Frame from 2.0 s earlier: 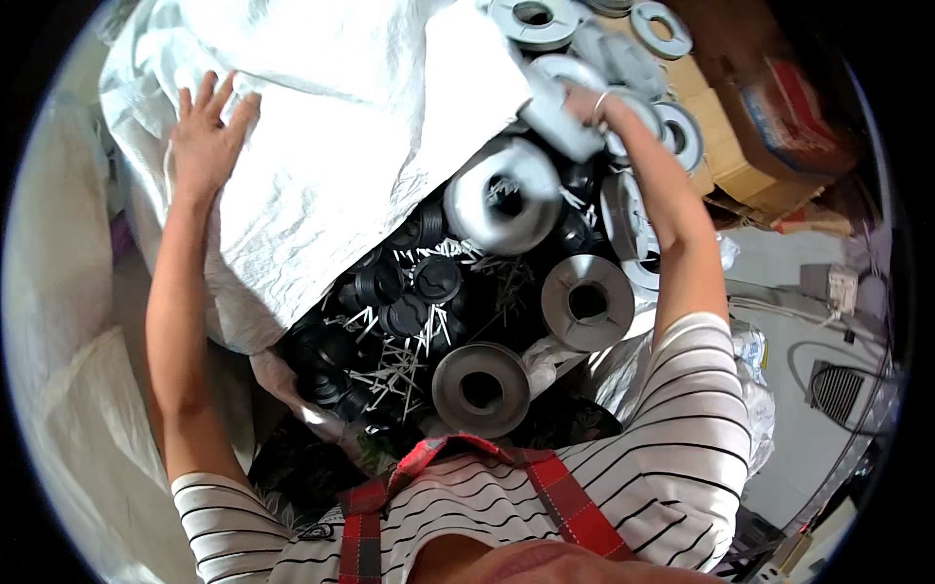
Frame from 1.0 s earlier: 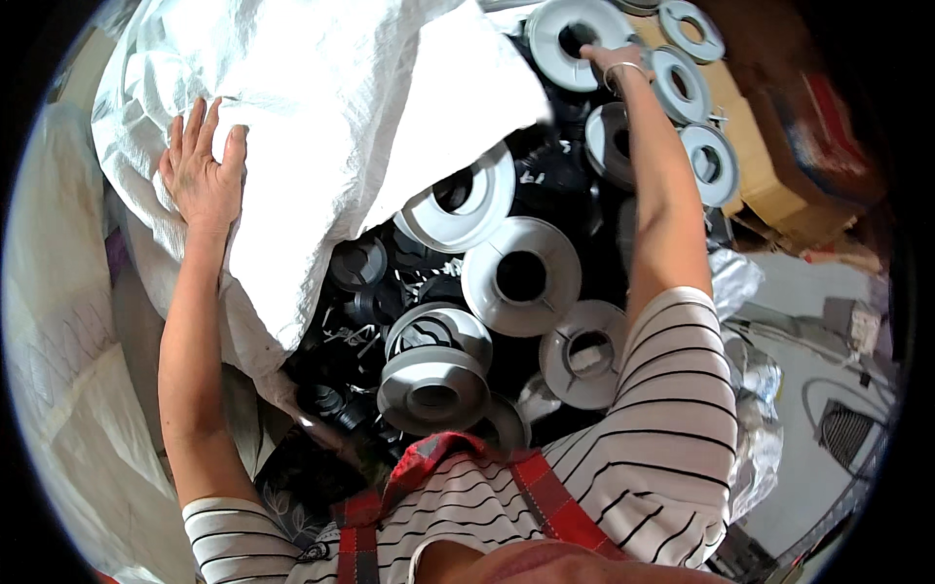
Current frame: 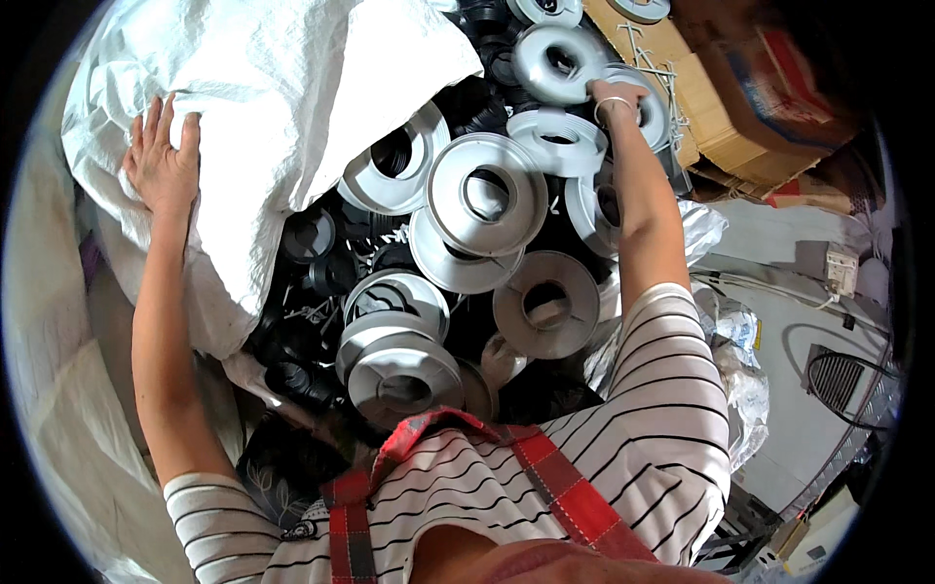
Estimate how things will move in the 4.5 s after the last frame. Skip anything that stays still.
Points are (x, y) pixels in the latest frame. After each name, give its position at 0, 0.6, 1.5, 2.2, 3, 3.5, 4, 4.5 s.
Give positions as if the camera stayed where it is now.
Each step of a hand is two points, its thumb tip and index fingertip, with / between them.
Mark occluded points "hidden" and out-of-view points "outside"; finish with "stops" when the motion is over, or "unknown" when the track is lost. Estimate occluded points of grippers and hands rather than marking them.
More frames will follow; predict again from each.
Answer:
gray plastic ring: (406, 383) (406, 383) (406, 383) (406, 383) (214, 302) (264, 342) (300, 340) (332, 380)
gray plastic ring: hidden hidden hidden (384, 286) (414, 313) (435, 311) stops
gray plastic ring: (486, 194) (486, 194) (486, 194) (404, 147) (439, 207) (418, 192) stops
black threaded cap: hidden hidden hidden hidden hidden hidden (326, 326) (359, 370)
left hand: (193, 121)/(171, 95) (123, 375)/(23, 291) unknown
right hand: (589, 87)/(642, 96) (450, 187)/(476, 123) unknown

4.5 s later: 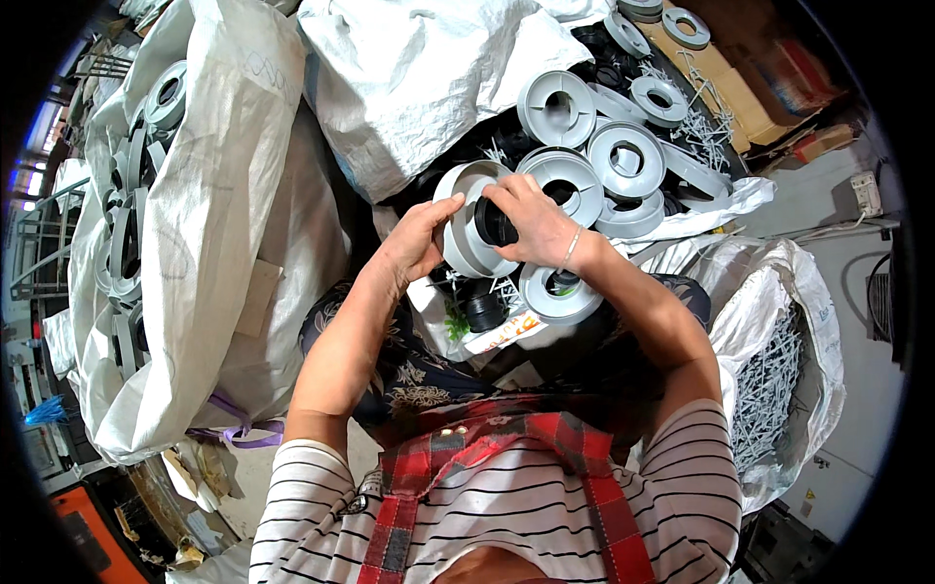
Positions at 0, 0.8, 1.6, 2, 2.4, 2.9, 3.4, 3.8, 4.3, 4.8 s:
gray plastic ring: (475, 219) (478, 197) (467, 219) (478, 263) stops
gray plastic ring: (560, 187) (560, 187) (552, 192) (516, 190) (418, 185) (453, 189) (474, 212) (467, 195) (485, 259) (485, 259)
gray plastic ring: hidden hidden hidden hidden (553, 183) (553, 183) (553, 183) (553, 183) (546, 168) (392, 171)
black threaded cap: (497, 220) (503, 199) hidden hidden (474, 254) (474, 254) hidden hidden hidden hidden
black threaded cap: hidden hidden hidden hidden hidden (484, 183) (499, 216) (489, 201) (491, 256) (491, 256)
left hand: (459, 196)/(477, 204) (480, 217)/(486, 199) (489, 263)/(458, 201) (474, 243)/(509, 201) (421, 171)/(430, 189) (445, 174)/(460, 175) (462, 194)/(477, 196) (479, 216)/(474, 195) (478, 219)/(450, 186) (407, 165)/(413, 179)
right hand: (503, 247)/(487, 192) (500, 230)/(507, 171) (560, 175)/(578, 151) (540, 177)/(560, 156) (500, 152)/(508, 141) (487, 208)/(489, 182) (509, 234)/(483, 187) (496, 208)/(496, 217) (571, 158)/(586, 141) (482, 169)/(487, 159)

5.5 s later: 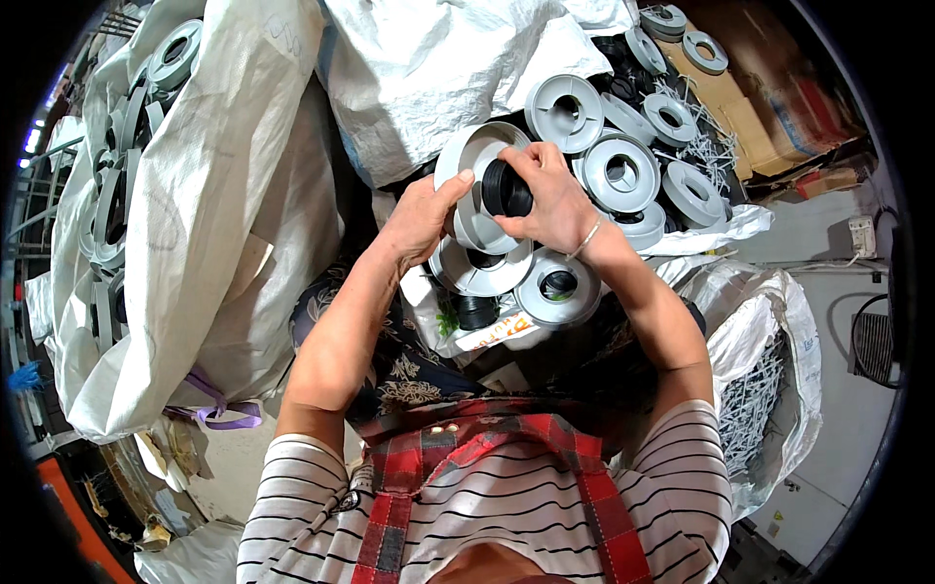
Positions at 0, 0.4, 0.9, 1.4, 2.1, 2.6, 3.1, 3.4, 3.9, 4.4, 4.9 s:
gray plastic ring: (484, 187) (493, 197) (483, 179) (441, 206) stops
gray plastic ring: (538, 189) (538, 189) (538, 189) (547, 201) (502, 154) (511, 170) (516, 182) (497, 166) (437, 172) (415, 181) (415, 181)
gray plastic ring: (564, 112) (564, 112) (564, 112) (564, 112) (564, 112) (564, 112) (564, 112) (564, 112) (564, 100) (443, 128) (482, 149)
black threaded cap: hidden hidden hidden hidden (524, 174) (522, 172) (524, 191) (515, 172) (443, 181) hidden hidden
left hand: (465, 171)/(480, 183) (477, 182)/(494, 188) (491, 208)/(482, 190) (481, 232)/(456, 194) (510, 199)/(488, 168) (491, 169)/(501, 164) (493, 183)/(506, 177) (503, 194)/(499, 175) (476, 190)/(438, 162) (430, 150)/(419, 136) (477, 158)/(483, 147)
right hand: (504, 221)/(504, 158) (511, 231)/(499, 175) (511, 177)/(508, 217) (564, 207)/(559, 176) (522, 160)/(510, 161) (515, 179)/(531, 143) (523, 224)/(524, 153) (522, 170)/(530, 174) (545, 122)/(559, 106) (530, 173)/(542, 141) (504, 169)/(521, 120)

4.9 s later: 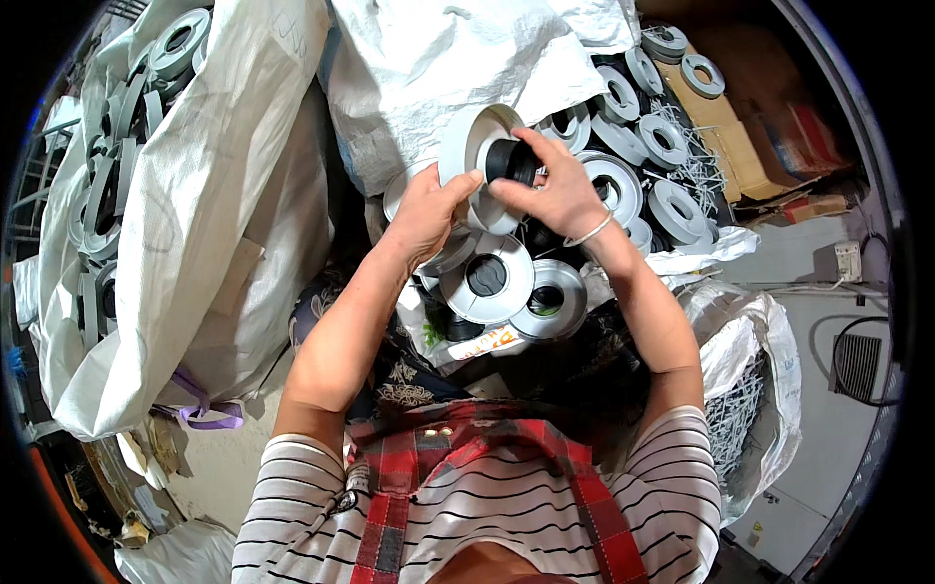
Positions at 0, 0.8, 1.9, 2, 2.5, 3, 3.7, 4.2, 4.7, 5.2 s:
gray plastic ring: (408, 200) (408, 200) (408, 200) hidden hidden hidden hidden hidden hidden (449, 224)
gray plastic ring: (482, 166) (495, 177) (425, 161) (425, 161) (425, 161) (425, 161) (425, 161) (425, 161) (425, 161) (455, 191)
gray plastic ring: (562, 124) (562, 124) (527, 122) (471, 142) (436, 139) (503, 175) (501, 199) (498, 185) (494, 175) (426, 153)
black threaded cap: (511, 164) (520, 183) (426, 162) (426, 162) (426, 162) (426, 162) (426, 162) (426, 162) (426, 162) hidden
black threaded cap: hidden hidden hidden hidden hidden (524, 171) (520, 206) (527, 193) (517, 179) (415, 150)
left hand: (476, 175)/(481, 163) (491, 200)/(500, 182) (460, 157)/(455, 150) (448, 142)/(464, 148) (428, 136)/(444, 137) (475, 160)/(499, 167) (486, 182)/(498, 193) (498, 209)/(497, 208) (492, 195)/(493, 201) (442, 200)/(418, 147)
right hand: (500, 187)/(521, 138) (515, 212)/(518, 150) (524, 169)/(536, 137) (507, 198)/(506, 159) (514, 174)/(518, 148) (544, 148)/(545, 137) (535, 239)/(517, 175) (528, 228)/(530, 162) (517, 223)/(526, 187) (488, 204)/(491, 211)

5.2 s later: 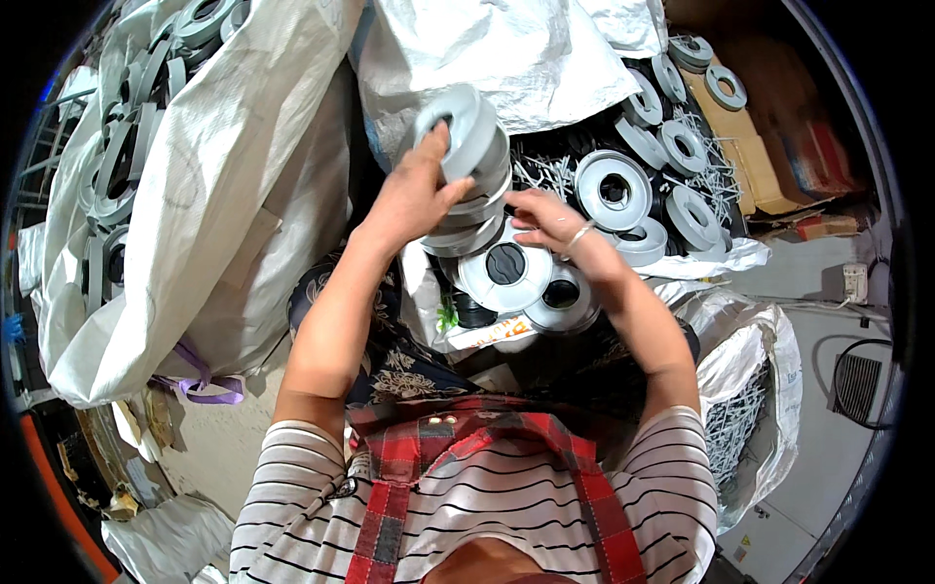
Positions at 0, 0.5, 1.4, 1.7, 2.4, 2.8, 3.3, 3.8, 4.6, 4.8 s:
gray plastic ring: (505, 264) (505, 264) (497, 258) (491, 251) hidden hidden hidden hidden hidden hidden
gray plastic ring: (463, 237) (497, 264) hidden hidden hidden hidden hidden hidden hidden hidden
gray plastic ring: (470, 207) (496, 228) hidden hidden hidden hidden hidden hidden hidden hidden
gray plastic ring: (476, 175) (494, 192) hidden hidden hidden hidden hidden hidden hidden hidden
gray plastic ring: (561, 295) (561, 295) (561, 295) (561, 295) (561, 291) (529, 257) (487, 197) (479, 199) (529, 200) (536, 206)
black threaded cap: hidden hidden hidden hidden hidden hidden (548, 232) (572, 188) (534, 210) (537, 216)
left hand: (465, 183)/(442, 129) (474, 235)/(467, 150) (477, 239)/(439, 223) (476, 236)/(449, 224) (130, 124)/(144, 71) (491, 282)/(509, 243) (464, 195)/(447, 184) (482, 237)/(478, 206) (508, 192)/(510, 198) (513, 196)/(522, 199)
right hand: (508, 191)/(509, 199) (546, 199)/(560, 169) (512, 249)/(527, 243) (516, 240)/(518, 240) (567, 288)/(581, 270) (545, 226)/(549, 227) (550, 216)/(555, 217) (575, 194)/(577, 197) (532, 234)/(541, 182) (535, 238)/(538, 187)

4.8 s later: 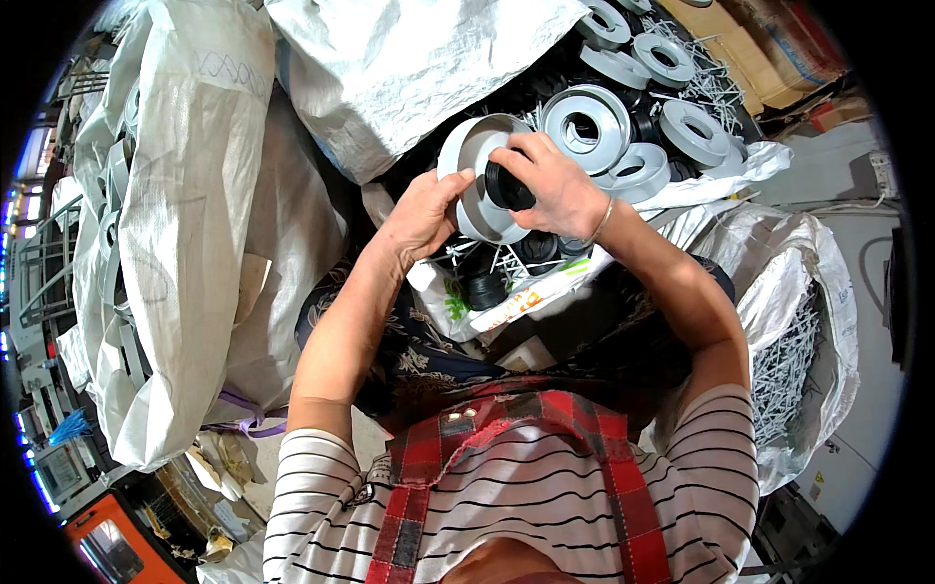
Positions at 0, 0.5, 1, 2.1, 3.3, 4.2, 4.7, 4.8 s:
gray plastic ring: (486, 178) (468, 157) (488, 231) stops
gray plastic ring: (583, 128) (583, 128) (554, 112) (470, 160) (462, 180) (459, 226) stops
gray plastic ring: hidden hidden hidden (510, 87) (510, 87) (505, 77) (394, 137) (388, 144)
black threaded cap: (510, 182) (499, 161) (497, 231) (497, 231) hidden hidden hidden hidden
black threaded cap: hidden hidden hidden (493, 153) (489, 183) (462, 225) stops
left hand: (471, 172)/(487, 170) (482, 183)/(482, 164) (476, 185)/(450, 164) (449, 165)/(464, 157) (463, 176)/(469, 181) (470, 185)/(450, 168) (412, 126)/(413, 128) (410, 132)/(412, 132)
right hand: (515, 207)/(498, 152) (502, 158)/(523, 193) (599, 117)/(604, 118) (506, 182)/(501, 115) (501, 214)/(481, 155) (499, 118)/(505, 89) (506, 147)/(528, 149) (486, 144)/(503, 147)

